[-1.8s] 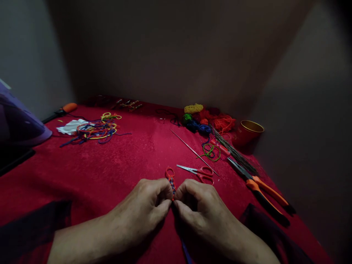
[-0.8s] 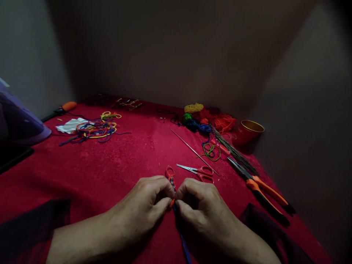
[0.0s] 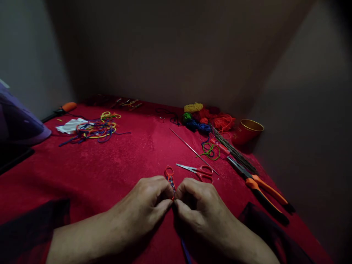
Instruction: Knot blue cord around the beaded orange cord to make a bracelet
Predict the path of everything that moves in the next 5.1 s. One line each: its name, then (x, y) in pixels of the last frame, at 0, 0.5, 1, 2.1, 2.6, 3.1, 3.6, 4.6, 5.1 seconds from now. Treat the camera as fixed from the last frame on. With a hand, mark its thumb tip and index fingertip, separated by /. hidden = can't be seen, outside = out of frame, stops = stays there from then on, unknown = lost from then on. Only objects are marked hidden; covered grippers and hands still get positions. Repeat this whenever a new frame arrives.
left hand: (168, 198)/(171, 206) (167, 197)/(171, 206) (166, 198)/(172, 206) (167, 200)/(171, 207) (169, 198)/(173, 205) (165, 199)/(168, 208) (168, 197)/(172, 206) (165, 202)/(166, 211) (169, 195)/(175, 204)

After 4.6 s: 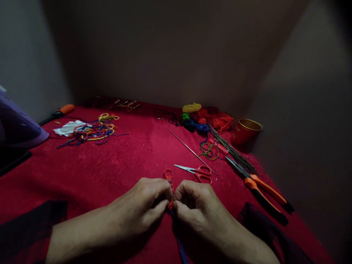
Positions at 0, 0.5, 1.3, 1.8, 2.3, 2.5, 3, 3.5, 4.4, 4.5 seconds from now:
left hand: (163, 204)/(164, 213) (167, 196)/(172, 205) (163, 197)/(171, 205) (165, 197)/(172, 206) (162, 202)/(165, 210) (164, 201)/(168, 210) (166, 197)/(172, 208) (165, 199)/(169, 212) (168, 199)/(167, 213) (169, 200)/(166, 213)
right hand: (179, 203)/(180, 208) (180, 202)/(180, 208) (179, 202)/(180, 208) (180, 203)/(182, 208) (179, 202)/(180, 210) (179, 203)/(181, 209) (182, 201)/(179, 205) (179, 200)/(177, 206) stops

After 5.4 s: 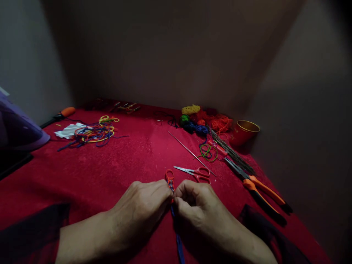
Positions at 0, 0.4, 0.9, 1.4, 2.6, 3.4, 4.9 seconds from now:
left hand: (168, 198)/(167, 210) (167, 197)/(166, 209) (168, 198)/(167, 210) (169, 198)/(168, 210) (169, 198)/(168, 211) (170, 198)/(170, 209) (170, 196)/(173, 204)
right hand: (179, 202)/(177, 208) (178, 201)/(175, 205) (177, 199)/(176, 203) (180, 200)/(178, 201) (178, 201)/(178, 208) (178, 202)/(178, 207) (177, 200)/(178, 204)

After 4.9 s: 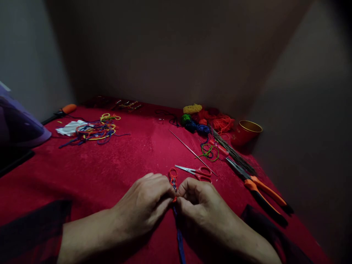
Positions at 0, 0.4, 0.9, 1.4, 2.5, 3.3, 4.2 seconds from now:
beaded orange and blue cord bracelet: (175, 194) (175, 193) (174, 192) (175, 192) (175, 194) (176, 201) (172, 189)
left hand: (172, 195)/(174, 203) (168, 198)/(169, 207) (169, 194)/(168, 205) (169, 196)/(169, 204) (169, 194)/(175, 202) (170, 209)/(176, 219) (170, 187)/(170, 188)
right hand: (178, 199)/(179, 203) (181, 200)/(180, 203) (178, 198)/(177, 203) (177, 196)/(180, 201) (179, 207)/(182, 210) (186, 202)/(182, 205) (182, 195)/(184, 203)

